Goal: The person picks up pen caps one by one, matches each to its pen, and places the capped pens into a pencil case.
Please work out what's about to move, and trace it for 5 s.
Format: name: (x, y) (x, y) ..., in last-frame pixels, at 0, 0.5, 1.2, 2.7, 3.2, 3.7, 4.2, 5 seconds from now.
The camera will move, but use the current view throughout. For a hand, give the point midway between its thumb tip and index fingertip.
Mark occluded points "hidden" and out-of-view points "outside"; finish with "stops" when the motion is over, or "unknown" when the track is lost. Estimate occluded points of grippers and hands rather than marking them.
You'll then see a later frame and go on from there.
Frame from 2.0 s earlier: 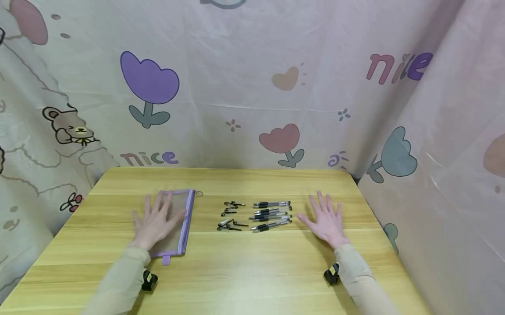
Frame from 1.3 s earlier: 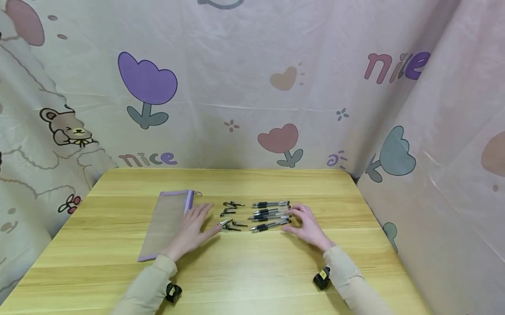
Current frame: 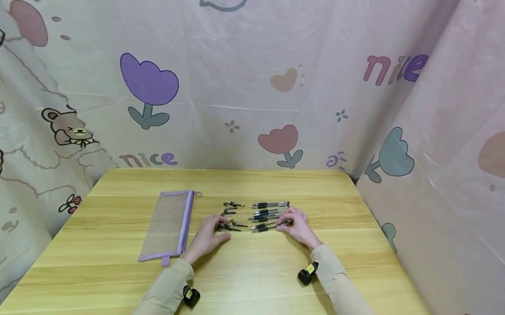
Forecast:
pen cap with black clip: (231, 229) (231, 229) (231, 229) (230, 232) (231, 232) (231, 231) (236, 236) (242, 241)
left hand: (224, 232) (224, 233) (225, 232) (228, 235) (228, 234) (228, 231) (231, 239) (238, 244)

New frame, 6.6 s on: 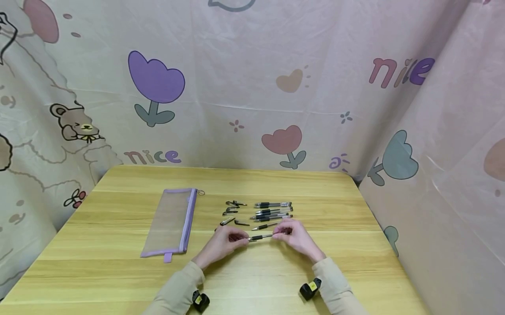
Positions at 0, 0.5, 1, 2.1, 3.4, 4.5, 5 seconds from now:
clear pen with black grip: (267, 236) (267, 237) (264, 239) (260, 241) (256, 244) stops
pen cap with black clip: (248, 240) (248, 240) (246, 243) (241, 244) (237, 245) stops
left hand: (244, 244) (245, 244) (244, 246) (240, 247) (234, 248) (234, 247) (224, 235)
right hand: (267, 239) (267, 240) (264, 243) (261, 245) (267, 250) (267, 249) (277, 229)

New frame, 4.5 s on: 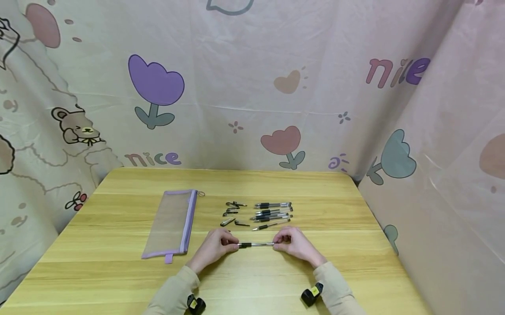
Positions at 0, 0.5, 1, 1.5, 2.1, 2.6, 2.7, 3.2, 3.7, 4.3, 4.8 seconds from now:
left hand: (234, 247) (224, 236) (218, 233) (215, 233) (215, 233) (216, 232) stops
right hand: (268, 249) (277, 229) (276, 225) (276, 226) stops

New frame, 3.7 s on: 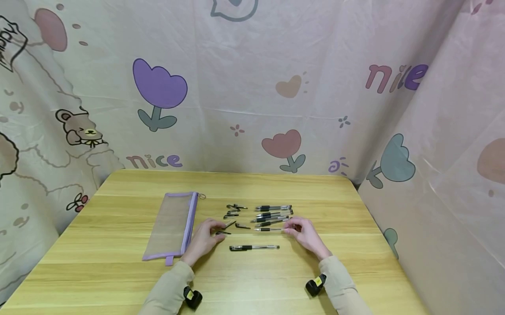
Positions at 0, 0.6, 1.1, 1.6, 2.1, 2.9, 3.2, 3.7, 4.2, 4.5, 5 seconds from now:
clear pen with black grip: (275, 229) (274, 229) (274, 229) (272, 229) (271, 229) (268, 230) (267, 231) (266, 232) (264, 232) (262, 233) (260, 234)
pen cap with black clip: (223, 233) (223, 233) (223, 233) (223, 232) (229, 233) (238, 234) stops
left hand: (219, 235) (220, 236) (220, 237) (219, 234) (225, 234) (233, 235) (235, 235) stops
right hand: (278, 233) (278, 232) (278, 232) (277, 232) (275, 232) (273, 232) (272, 232) (271, 234) (268, 234) (267, 235) (265, 237)

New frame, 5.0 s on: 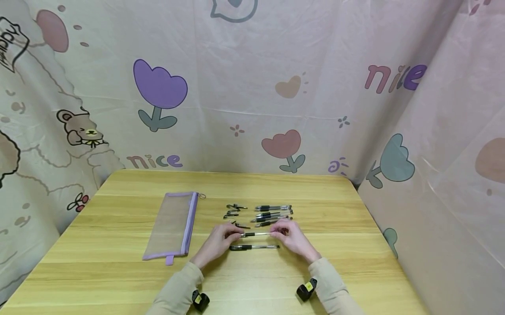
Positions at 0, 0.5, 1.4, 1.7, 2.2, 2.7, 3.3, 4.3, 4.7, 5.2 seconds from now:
left hand: (237, 236) (236, 237) (231, 238) (231, 238) (232, 241) (232, 242) (231, 240) (228, 234) stops
right hand: (265, 237) (263, 238) (265, 238) (267, 240) (266, 243) (267, 244) (268, 239) (275, 224) stops

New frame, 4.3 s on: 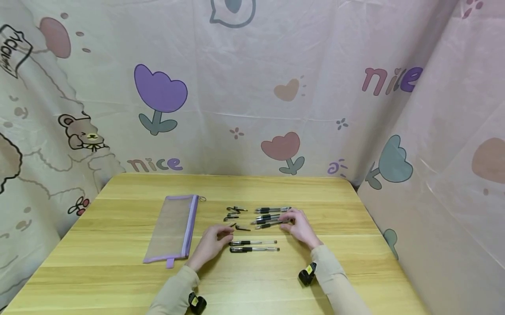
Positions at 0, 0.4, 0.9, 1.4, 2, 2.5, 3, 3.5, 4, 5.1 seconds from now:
left hand: (228, 237) (227, 237) (227, 237) (226, 237) (228, 236) (231, 233) (235, 230) (227, 226) (222, 228) (227, 230)

